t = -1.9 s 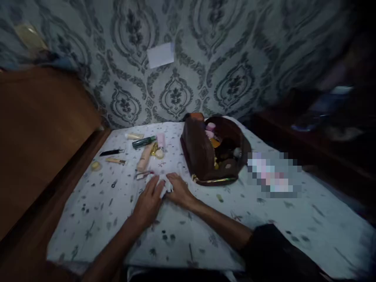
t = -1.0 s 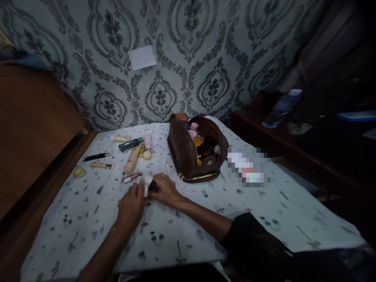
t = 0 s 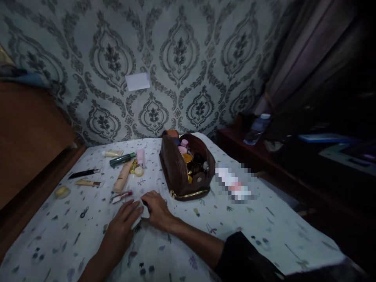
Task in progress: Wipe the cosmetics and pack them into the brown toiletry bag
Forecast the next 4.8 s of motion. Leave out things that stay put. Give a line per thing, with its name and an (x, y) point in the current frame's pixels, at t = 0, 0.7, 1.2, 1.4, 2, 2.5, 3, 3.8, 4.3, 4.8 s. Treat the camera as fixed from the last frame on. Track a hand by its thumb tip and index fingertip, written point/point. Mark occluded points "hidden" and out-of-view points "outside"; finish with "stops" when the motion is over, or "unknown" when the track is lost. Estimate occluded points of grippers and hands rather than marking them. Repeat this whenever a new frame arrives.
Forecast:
white wipe: (142, 212) (128, 207) (131, 207) (134, 208) (124, 211) (121, 213) (123, 213) hidden hidden hidden
small jar with black lid: (145, 204) (140, 205) (140, 197) (141, 196) (132, 208) (131, 211) (135, 203) (144, 219) (153, 210) (153, 210)
left hand: (124, 224)/(143, 209) (128, 211)/(133, 200) (124, 218)/(134, 200) (128, 218)/(135, 200) (135, 216)/(131, 200) (136, 221)/(132, 203) (134, 216)/(129, 196) (174, 172)/(178, 169) (179, 172)/(186, 164) (177, 173)/(186, 165)
right hand: (140, 215)/(139, 205) (135, 213)/(134, 200) (137, 204)/(138, 192) (137, 205)/(136, 192) (133, 215)/(132, 202) (131, 220)/(131, 204) (136, 211)/(135, 197) (143, 230)/(138, 213) (208, 186)/(200, 187) (184, 164)/(187, 167)

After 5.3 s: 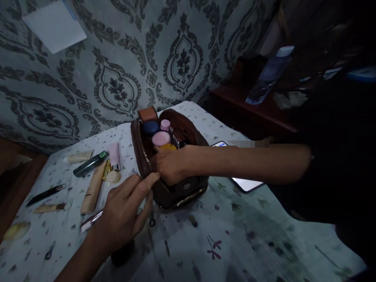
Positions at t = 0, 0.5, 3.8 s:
small jar with black lid: (123, 254) (123, 254) (167, 154)
left hand: (149, 192)/(161, 173) (148, 190)/(159, 175) (169, 161)/(165, 139)
right hand: (160, 178)/(168, 181) (174, 176)/(170, 179) (189, 168)/(173, 182)

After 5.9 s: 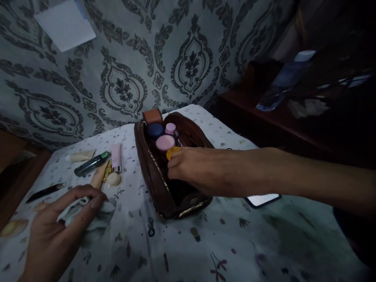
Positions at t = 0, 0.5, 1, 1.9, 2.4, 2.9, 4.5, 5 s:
white wipe: (88, 213) (104, 231) (121, 232) (121, 235) (135, 234) hidden (133, 191) (154, 159)
left hand: (101, 189)/(97, 196) (123, 221)/(119, 226) (137, 226)/(134, 231) (141, 228)/(138, 234) (156, 221)/(158, 229) (156, 185)/(160, 167) (142, 185)/(147, 175) (162, 161)/(159, 164)

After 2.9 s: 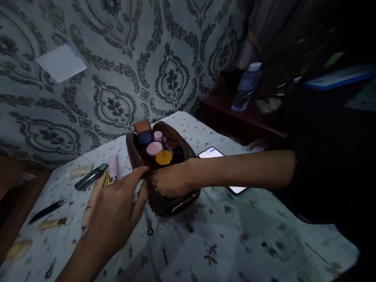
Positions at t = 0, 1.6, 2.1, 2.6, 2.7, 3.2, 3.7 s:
white wipe: hidden (126, 190) (142, 163) hidden hidden hidden hidden
left hand: (144, 183)/(148, 169) (134, 184)/(138, 176) (149, 163)/(147, 166) (153, 181)/(149, 178) (155, 181)/(151, 180) (153, 185)/(155, 183) (153, 184)/(158, 183)

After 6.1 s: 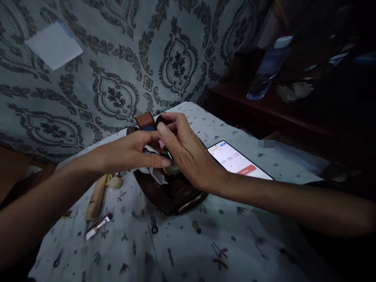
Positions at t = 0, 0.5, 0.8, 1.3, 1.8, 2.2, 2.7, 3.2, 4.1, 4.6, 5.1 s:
white wipe: (150, 159) (157, 160) hidden hidden hidden hidden (158, 157) (165, 154) (161, 158) (122, 162) (55, 228)
brown toiletry bag: (170, 168) (170, 168) (169, 163) (169, 163) (169, 164) (169, 165) (170, 167) (171, 167) (170, 167) (172, 166) (163, 163)
left hand: (171, 164)/(176, 150) (164, 180)/(168, 167) (163, 188)/(156, 173) (167, 193)/(156, 175) (163, 189)/(157, 177) (160, 186)/(157, 177) (162, 171)/(160, 162) (167, 165)/(172, 149) (161, 173)/(171, 159) (132, 151)/(137, 143) (66, 217)/(72, 215)
right hand: (157, 125)/(157, 120) (167, 168)/(159, 142) (182, 217)/(181, 208) (191, 215)/(184, 211) (195, 212)/(184, 211) (195, 213)/(183, 209) (197, 213)/(185, 211) (198, 213)/(184, 212) (197, 214)/(184, 212) (197, 216)/(177, 206) outside/(141, 280)

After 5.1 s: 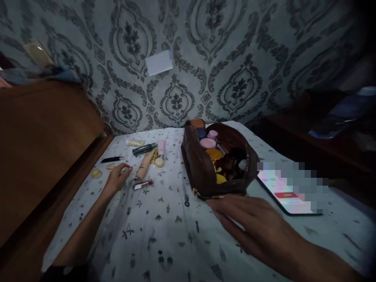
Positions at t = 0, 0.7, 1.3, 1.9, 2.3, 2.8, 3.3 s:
green bottle: (145, 149) (145, 149) (145, 149) (145, 151) (144, 157) (141, 168) (132, 172)
left hand: (133, 167)/(131, 169) (139, 182)/(136, 181) (138, 181)/(135, 178) (130, 177)/(131, 176) (128, 181)/(125, 181) (124, 178)/(123, 174) (127, 178)/(124, 172)
right hand: (219, 211)/(204, 205) (154, 204)/(150, 204) (151, 156)/(149, 153) (148, 152)/(150, 148) (148, 154)/(150, 153) (150, 167)/(152, 167) (142, 160)/(143, 161)

